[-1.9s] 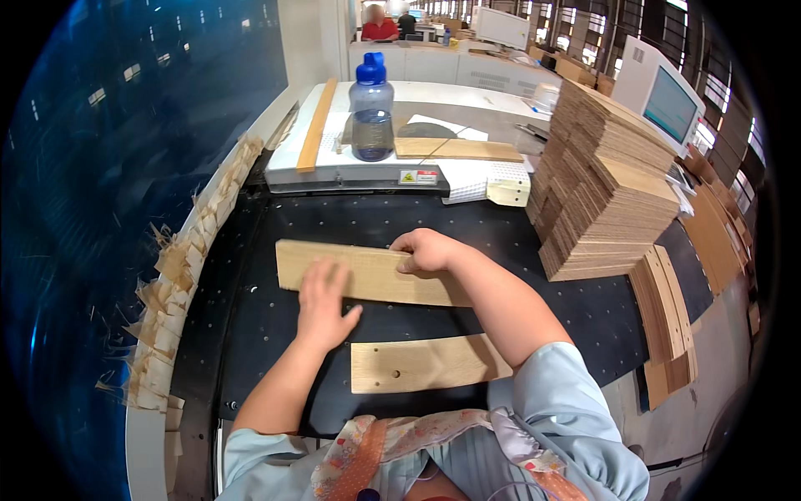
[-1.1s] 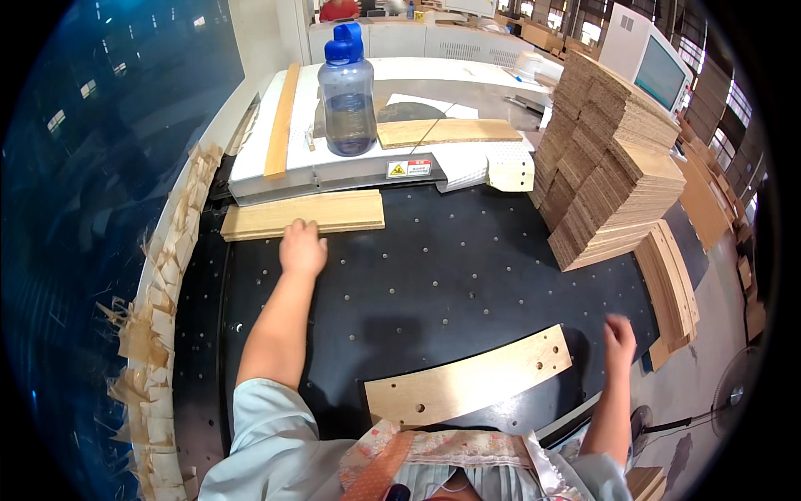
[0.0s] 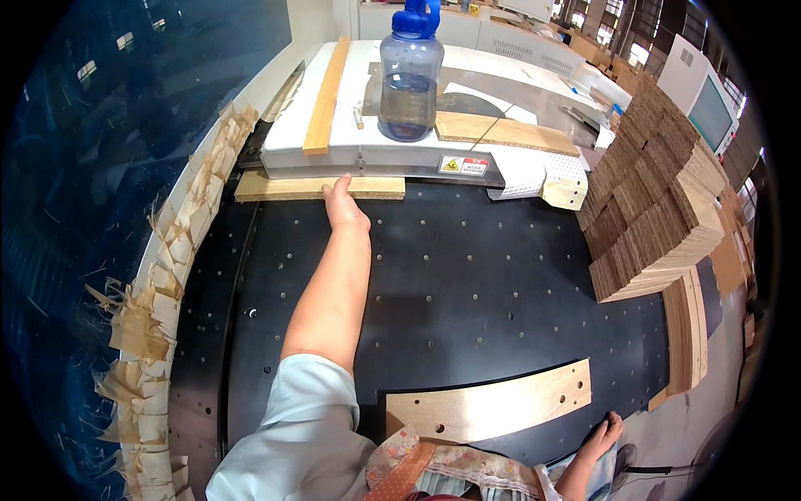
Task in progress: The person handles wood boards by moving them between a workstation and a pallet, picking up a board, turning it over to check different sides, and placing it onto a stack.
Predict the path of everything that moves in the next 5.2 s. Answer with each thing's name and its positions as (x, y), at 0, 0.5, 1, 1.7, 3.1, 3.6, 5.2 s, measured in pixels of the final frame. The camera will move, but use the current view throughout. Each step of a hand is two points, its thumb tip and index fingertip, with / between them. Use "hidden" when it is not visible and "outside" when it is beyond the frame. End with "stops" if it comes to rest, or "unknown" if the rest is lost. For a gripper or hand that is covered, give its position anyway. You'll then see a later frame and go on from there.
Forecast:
plain wood boards, stacked pair: (320, 188) (316, 188) (322, 187) (323, 183) (279, 188) stops
wood board with large drilled holes: (493, 408) (493, 408) (493, 408) (493, 408) (463, 347) (435, 324) (418, 338)
wood board with small drilled holes: hidden hidden hidden hidden (452, 359) (428, 333) hidden
left hand: (347, 175)/(334, 177) (330, 179)/(323, 177) (334, 175)/(323, 181) (322, 160)/(318, 168) (413, 387)/(434, 331) (409, 359)/(428, 292) (495, 187)/(483, 165)
right hand: (606, 423)/(610, 414) (605, 423)/(610, 414) (602, 425)/(608, 417) (598, 422)/(605, 414) (596, 419)/(606, 409) (605, 397)/(610, 391) (573, 285)/(573, 282)

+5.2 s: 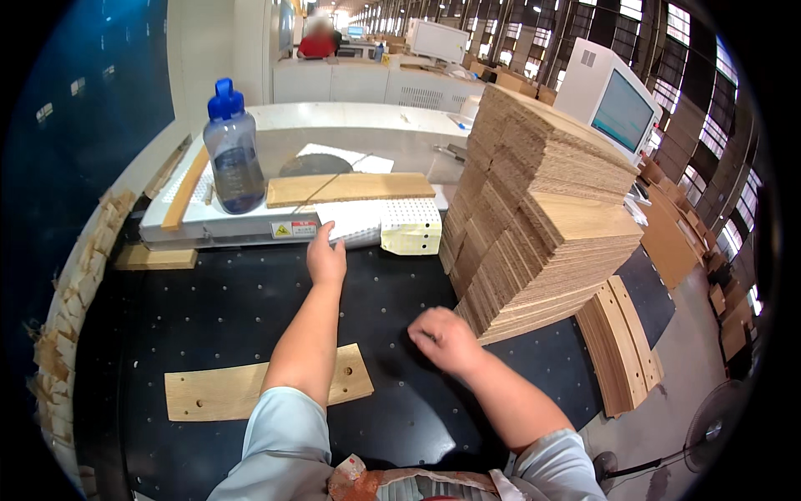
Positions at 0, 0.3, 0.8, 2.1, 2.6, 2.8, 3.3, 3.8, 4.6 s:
small white sticker: hidden hidden hidden hidden hidden (395, 245) (539, 435) (601, 430) (616, 393)
left hand: (344, 243)/(331, 223) (341, 227)/(331, 216) (336, 222)/(328, 216) (338, 225)/(331, 221) (337, 225)/(329, 220) (338, 227)/(328, 221) (358, 224)/(349, 204) (592, 393)/(620, 374) unknown
right hand: (418, 335)/(417, 332) (398, 240)/(395, 230) (378, 222)/(375, 212) (376, 221)/(371, 218) (376, 223)/(372, 222) (385, 246)/(383, 246) (540, 437)/(542, 435) (602, 432)/(602, 430) (614, 397)/(614, 396)

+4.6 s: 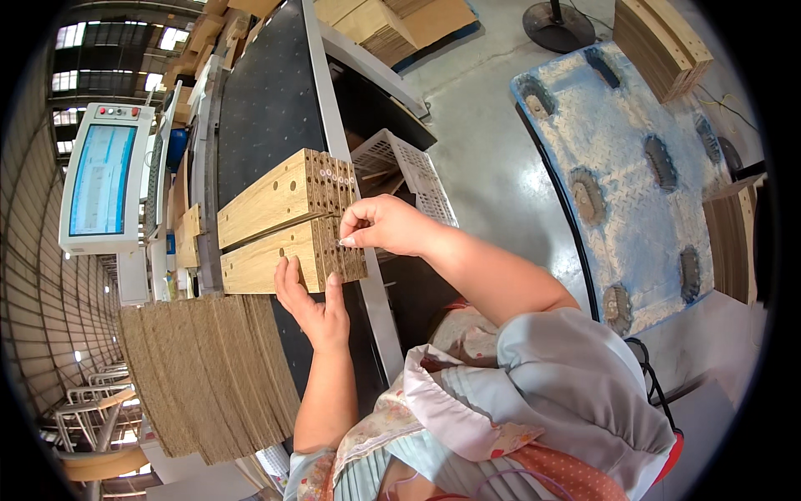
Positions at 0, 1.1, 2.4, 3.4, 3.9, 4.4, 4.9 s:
right hand: (349, 244)/(350, 240) (342, 241)/(352, 228) (333, 250)/(349, 217) (373, 447)/(371, 448) (307, 462)/(307, 459) (267, 444)/(265, 446) (265, 440)/(265, 442)

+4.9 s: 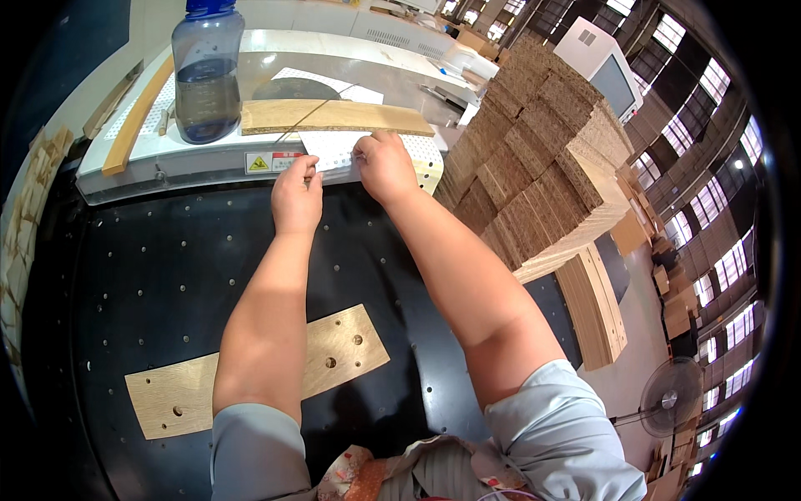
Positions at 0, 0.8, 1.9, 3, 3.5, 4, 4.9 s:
small white sticker: hidden hidden (556, 383) (592, 342) (592, 343) (600, 345) (558, 407)
left hand: (318, 175)/(313, 159) (317, 174)/(313, 160) (526, 329)/(555, 316) (569, 364)/(596, 341) (570, 366)/(597, 343) unknown
right hand: (364, 157)/(360, 154) (358, 160)/(353, 158) (560, 385)/(560, 381) (591, 345)/(592, 345) (591, 345)/(593, 344) (599, 347)/(602, 347) (560, 406)/(566, 399)

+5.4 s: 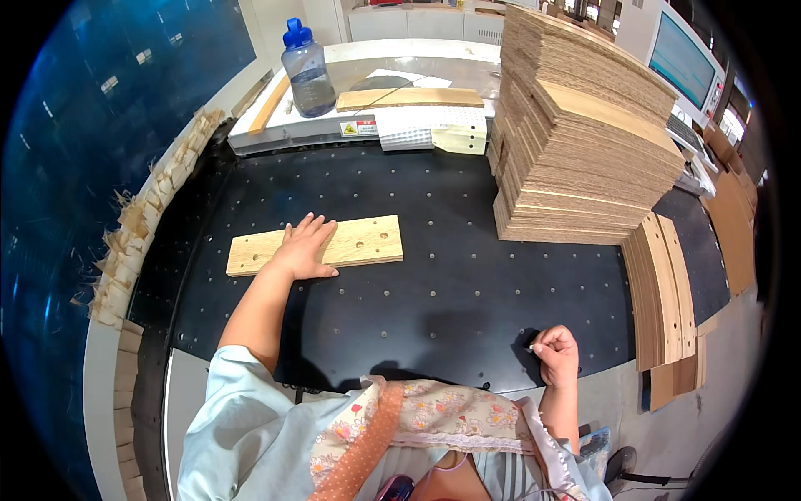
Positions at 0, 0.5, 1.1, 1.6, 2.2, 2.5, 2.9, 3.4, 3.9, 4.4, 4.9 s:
wood board with large drilled holes: (317, 245) (333, 269) (407, 303) (396, 268) (462, 318) (467, 319) (477, 301) (358, 233) (386, 265) stops
wood board with small drilled holes: (334, 264) (335, 294) (415, 335) (398, 316) stops
small white sticker: (532, 347) (536, 346) (521, 345) (520, 349) (549, 339) (549, 342) (551, 339) (509, 356) (518, 328) stops
left hand: (333, 274)/(333, 222) (355, 294)/(362, 246) (393, 332)/(407, 277) (367, 321)/(370, 240) (414, 363)/(444, 288) (416, 359)/(447, 286) (430, 343)/(447, 260) (309, 164)/(329, 179) (324, 213)/(353, 218) stops
right hand: (537, 346)/(548, 342) (540, 345)/(551, 341) (525, 345)/(534, 342) (523, 349)/(531, 345) (554, 340)/(562, 327) (553, 344)/(562, 332) (558, 341)/(565, 331) (515, 358)/(522, 355) (521, 332)/(527, 326) (520, 331)/(528, 324) (521, 334)/(530, 330)

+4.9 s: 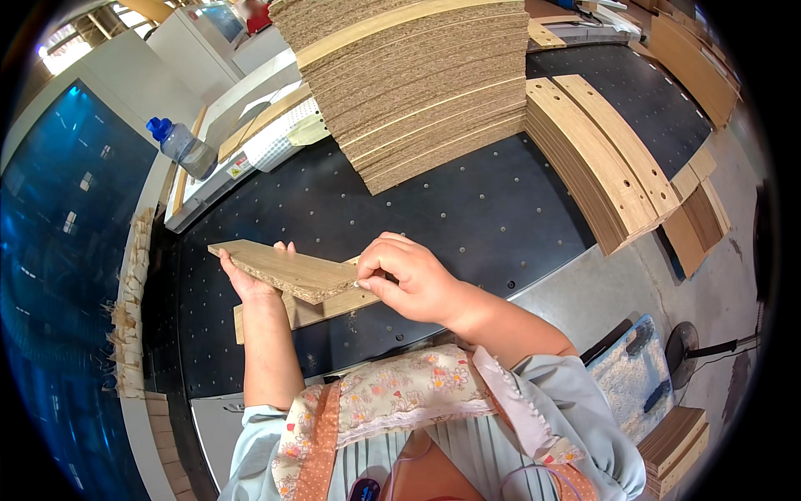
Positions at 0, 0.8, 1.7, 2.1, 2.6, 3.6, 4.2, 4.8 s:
wood board with large drilled holes: (284, 268) (294, 264) (257, 237) (244, 265) (262, 257) (243, 261) (239, 191) (391, 197)
left hand: (219, 249)/(254, 240) (230, 249)/(264, 246) (233, 245)/(236, 230) (229, 278)/(229, 261) (247, 268)/(246, 261) (229, 254)/(227, 243) (295, 222)/(296, 212) (346, 216)/(340, 213)
right hand: (370, 282)/(371, 276) (374, 268)/(374, 259) (351, 250)/(347, 244) (368, 266)/(363, 249) (387, 261)/(385, 252) (344, 247)/(334, 220) (307, 240)/(302, 226) (427, 276)/(450, 241)

